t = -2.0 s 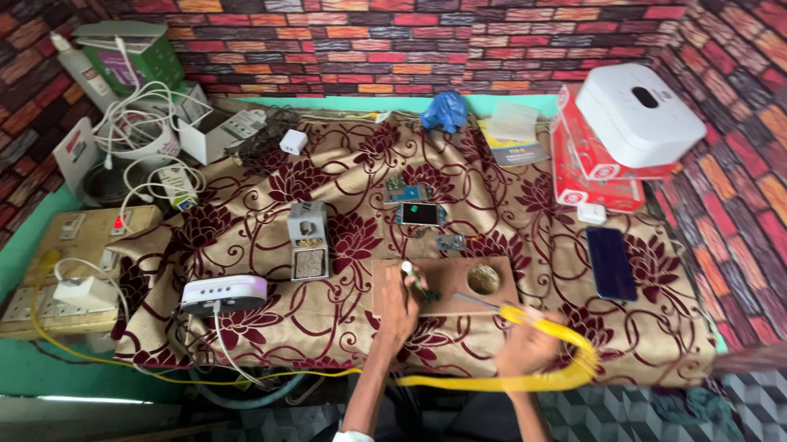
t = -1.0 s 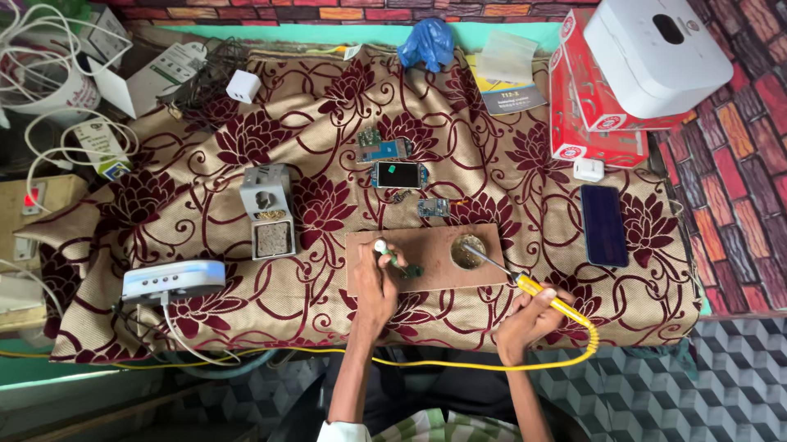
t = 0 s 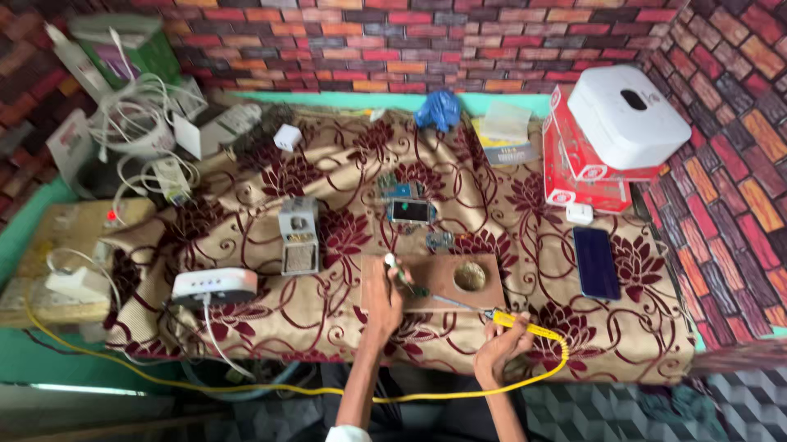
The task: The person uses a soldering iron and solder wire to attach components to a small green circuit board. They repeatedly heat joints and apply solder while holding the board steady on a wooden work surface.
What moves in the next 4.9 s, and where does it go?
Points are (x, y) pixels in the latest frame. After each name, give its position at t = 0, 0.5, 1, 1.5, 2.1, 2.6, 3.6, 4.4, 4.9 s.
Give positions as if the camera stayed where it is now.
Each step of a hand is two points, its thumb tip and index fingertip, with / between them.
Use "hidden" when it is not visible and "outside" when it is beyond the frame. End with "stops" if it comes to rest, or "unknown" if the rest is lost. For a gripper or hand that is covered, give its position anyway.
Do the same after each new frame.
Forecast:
yellow soldering iron: (507, 320) (496, 308) (496, 310) (491, 307) (473, 296) (457, 277) (462, 282) (524, 303) (522, 292)
right hand: (525, 317)/(512, 321) (514, 303)/(507, 305) (517, 303)/(509, 308) (511, 298)/(504, 306) (479, 281)/(477, 295) (445, 269)/(456, 280) (450, 273)/(457, 282) (538, 295)/(531, 299) (542, 287)/(530, 299)

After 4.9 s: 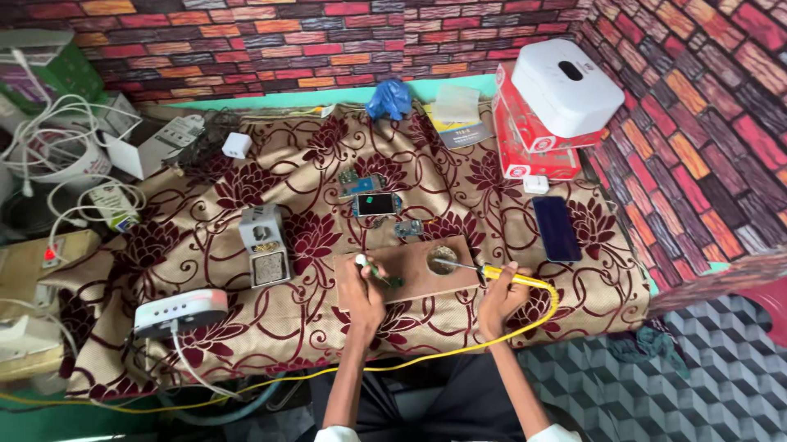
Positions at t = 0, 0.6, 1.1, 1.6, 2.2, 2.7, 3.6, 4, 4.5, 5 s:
yellow soldering iron: (496, 273) (490, 296) (474, 301) (474, 301) (460, 283) (458, 281) (427, 259) (423, 253) (422, 260) (418, 255)
right hand: (514, 264)/(504, 277) (509, 288)/(499, 295) (491, 295)/(485, 295) (492, 291)/(481, 297) (474, 270)/(468, 285) (470, 265)/(467, 282) (416, 250)/(429, 260) (412, 253)/(421, 254) (415, 261)/(423, 258) (414, 273)/(412, 254)

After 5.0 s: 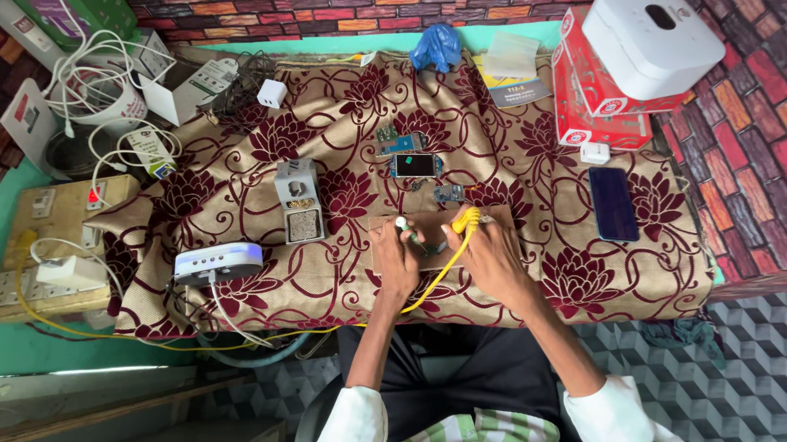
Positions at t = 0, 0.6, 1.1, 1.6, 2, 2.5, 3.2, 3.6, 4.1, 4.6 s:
yellow soldering iron: (459, 226) (476, 227) (575, 263) (539, 248) (549, 266) (512, 264) (507, 261) (492, 247) (468, 231) (466, 241)
right hand: (453, 244)/(452, 224) (464, 231)/(477, 232) (591, 258)/(574, 263) (543, 243)/(536, 249) (568, 261)/(546, 267) (532, 258)/(517, 261) (522, 253)/(516, 261) (496, 237)/(501, 252) (457, 232)/(467, 230) (456, 246)/(468, 243)

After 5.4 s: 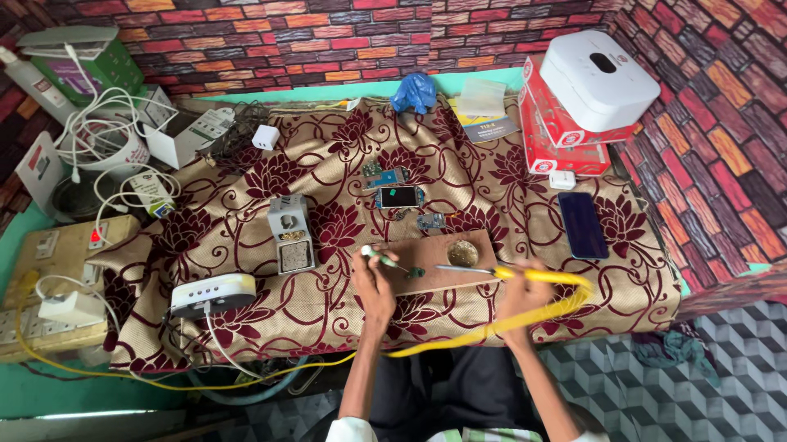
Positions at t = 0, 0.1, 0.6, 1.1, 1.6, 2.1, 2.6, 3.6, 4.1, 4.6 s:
yellow soldering iron: (512, 273) (544, 285) (561, 295) (566, 299) (567, 302) (570, 303) (545, 302) (529, 276) (526, 279) (534, 277)
green screwdriver with white cap: (382, 259) (372, 259) (405, 268) (387, 254) (411, 268) (399, 255) (406, 268) (385, 265) (387, 263) (393, 263)
left hand: (370, 256)/(381, 250) (362, 257)/(370, 252) (399, 269)/(403, 263) (378, 254)/(385, 252) (402, 269)/(407, 265) (391, 261)/(395, 253) (401, 269)/(401, 266) (379, 266)/(383, 258) (381, 261)/(387, 257) (384, 264)/(390, 260)
right hand: (517, 264)/(513, 263) (556, 276)/(552, 284) (575, 291)/(568, 297) (580, 297)/(578, 292) (583, 297)/(575, 299) (591, 296)/(575, 302) (565, 293)/(549, 302) (549, 270)/(531, 275) (542, 273)/(528, 278) (553, 275)/(530, 276)

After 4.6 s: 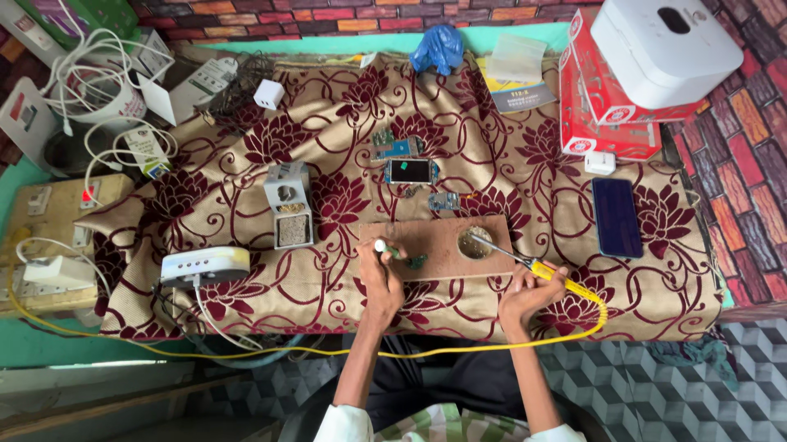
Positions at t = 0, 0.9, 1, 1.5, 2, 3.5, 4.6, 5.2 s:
yellow soldering iron: (545, 271) (543, 266) (539, 265) (516, 278) (511, 283) (487, 279) (467, 260) (473, 254)
right hand: (566, 271)/(541, 270) (556, 261)/(548, 269) (551, 258)/(544, 268) (517, 264)/(517, 278) (534, 277)/(517, 279) (501, 270)/(493, 279) (460, 245)/(468, 263) (463, 241)/(471, 258)

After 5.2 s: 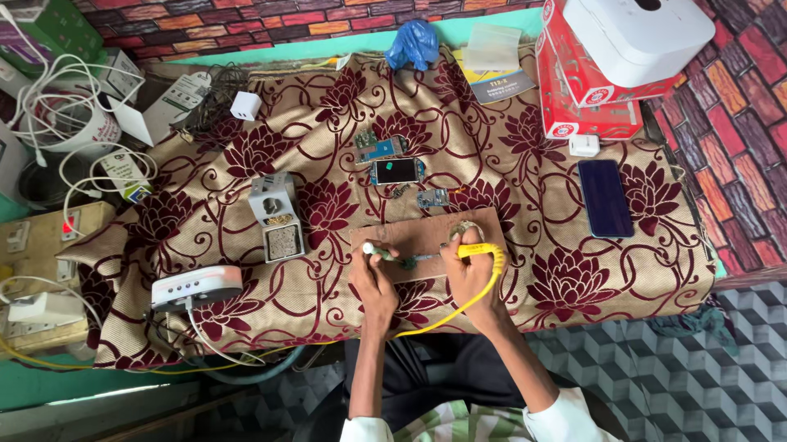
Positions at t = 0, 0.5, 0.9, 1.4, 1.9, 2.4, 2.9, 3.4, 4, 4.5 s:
yellow soldering iron: (464, 252) (455, 252) (461, 247) (470, 253) (469, 260) (461, 262) (458, 263) (445, 260) (444, 258) (442, 253)
right hand: (452, 240)/(461, 255) (446, 238)/(455, 254) (450, 237)/(457, 245) (458, 244)/(464, 258) (468, 244)/(470, 261) (463, 247)/(463, 261) (449, 249)/(458, 269) (436, 246)/(446, 264) (433, 243)/(441, 260) (430, 243)/(440, 259)

